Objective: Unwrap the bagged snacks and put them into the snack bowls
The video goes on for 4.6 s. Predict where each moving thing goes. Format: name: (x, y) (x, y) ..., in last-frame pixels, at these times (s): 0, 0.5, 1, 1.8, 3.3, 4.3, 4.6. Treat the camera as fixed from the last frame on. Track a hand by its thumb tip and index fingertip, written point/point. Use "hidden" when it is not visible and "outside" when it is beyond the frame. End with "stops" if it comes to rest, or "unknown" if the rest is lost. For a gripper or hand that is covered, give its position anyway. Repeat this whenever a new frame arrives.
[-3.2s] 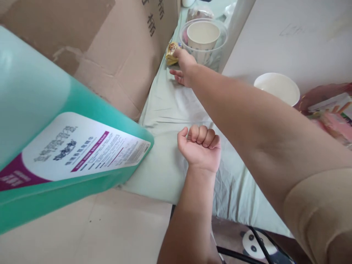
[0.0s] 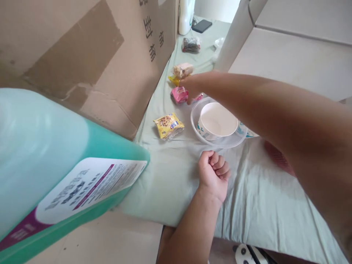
pink snack packs: hidden (249, 47) outside (334, 206) (349, 205) (324, 217) (338, 227)
clear plastic wrap: hidden (237, 45) outside (287, 191) (291, 180) (285, 194) (289, 197)
white utility knife: hidden (351, 210) (351, 210) outside (323, 218) outside outside
left hand: (214, 153)/(210, 166) (233, 158)/(225, 172) outside/(335, 217) (289, 200)/(290, 184) (293, 194)/(281, 187) (262, 187)/(265, 178) (272, 187)/(269, 177)

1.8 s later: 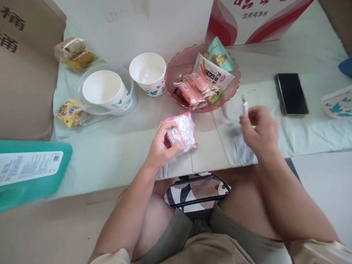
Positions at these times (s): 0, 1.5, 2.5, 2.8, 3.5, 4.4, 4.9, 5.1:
pink snack packs: (180, 132) (161, 128) (186, 142) (185, 146) (187, 142) stops
clear plastic wrap: (180, 133) (163, 126) (183, 139) (185, 140) (190, 138) (187, 141) (188, 151) (188, 153)
white utility knife: (245, 111) (190, 142) (241, 118) (247, 122) stops
left hand: (180, 140)/(177, 128) (165, 135)/(161, 133) (165, 139)/(163, 131) (166, 136)/(162, 129) (159, 136)/(158, 126) (160, 154)/(158, 158) (163, 155)/(165, 161) (163, 151)/(168, 148)
right hand: (239, 118)/(243, 119) (188, 145)/(195, 156) (240, 122)/(237, 111) (202, 141)/(198, 128) (227, 130)/(218, 122) (218, 151)/(214, 152) (215, 147)/(207, 140) (211, 144)/(207, 116)

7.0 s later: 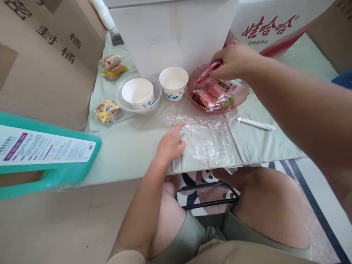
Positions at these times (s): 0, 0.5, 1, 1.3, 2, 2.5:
pink snack packs: (223, 88) (201, 73) (206, 82) (213, 81) stops
clear plastic wrap: (208, 142) (208, 142) (208, 142) (208, 142) (202, 131) (204, 136)
left hand: (180, 141)/(186, 124) (180, 141)/(186, 125) (181, 141)/(188, 126) (181, 141)/(188, 125) (192, 162)/(195, 149) (172, 131)/(172, 133)

